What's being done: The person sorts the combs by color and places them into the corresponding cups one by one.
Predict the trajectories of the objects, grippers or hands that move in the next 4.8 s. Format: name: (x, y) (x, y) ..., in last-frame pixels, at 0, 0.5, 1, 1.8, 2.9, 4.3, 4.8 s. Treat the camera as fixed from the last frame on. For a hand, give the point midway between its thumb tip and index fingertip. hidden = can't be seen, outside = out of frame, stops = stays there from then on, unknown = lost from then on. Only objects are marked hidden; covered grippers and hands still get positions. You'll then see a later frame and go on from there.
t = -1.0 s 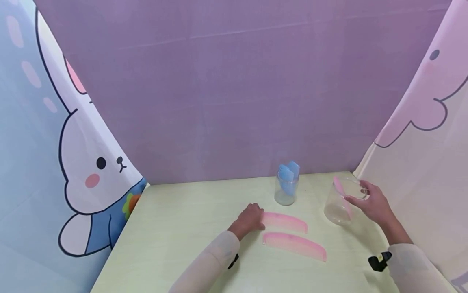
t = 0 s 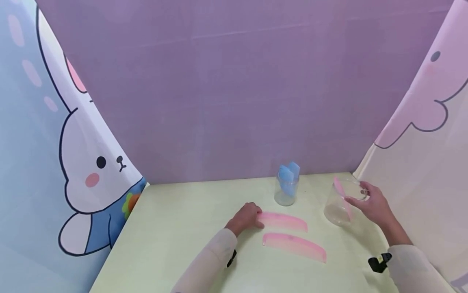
pink comb: (283, 221) (282, 216) (291, 208) (310, 188) (318, 186) (343, 199) (343, 199)
left hand: (261, 222) (261, 218) (269, 211) (287, 194) (298, 186) (327, 187) (304, 199)

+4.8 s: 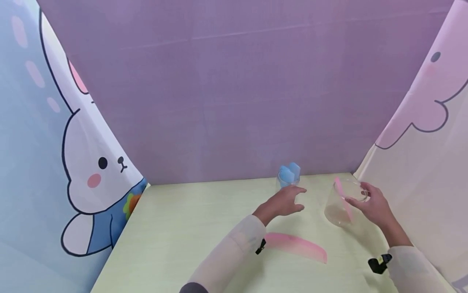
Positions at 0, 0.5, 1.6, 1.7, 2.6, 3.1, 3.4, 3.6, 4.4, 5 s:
pink comb: (296, 246) (296, 246) (297, 246) (297, 247) (296, 245) (297, 229) (300, 218) (302, 209) (308, 194) (313, 190)
left hand: (304, 200) (289, 220) (269, 247) (269, 247) (271, 244) (274, 232) (275, 226) (279, 219) (285, 207) (290, 199)

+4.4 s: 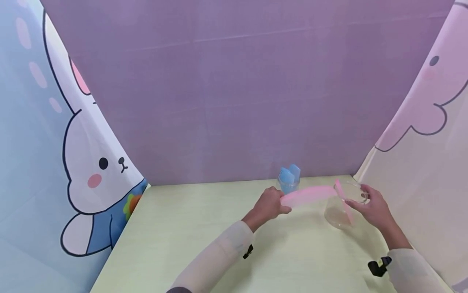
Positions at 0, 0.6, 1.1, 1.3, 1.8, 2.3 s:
pink comb: (308, 196) (313, 192) (322, 189) (324, 188) (331, 186) (341, 189)
left hand: (285, 208) (290, 201) (301, 192) (306, 187) (317, 177) (334, 177)

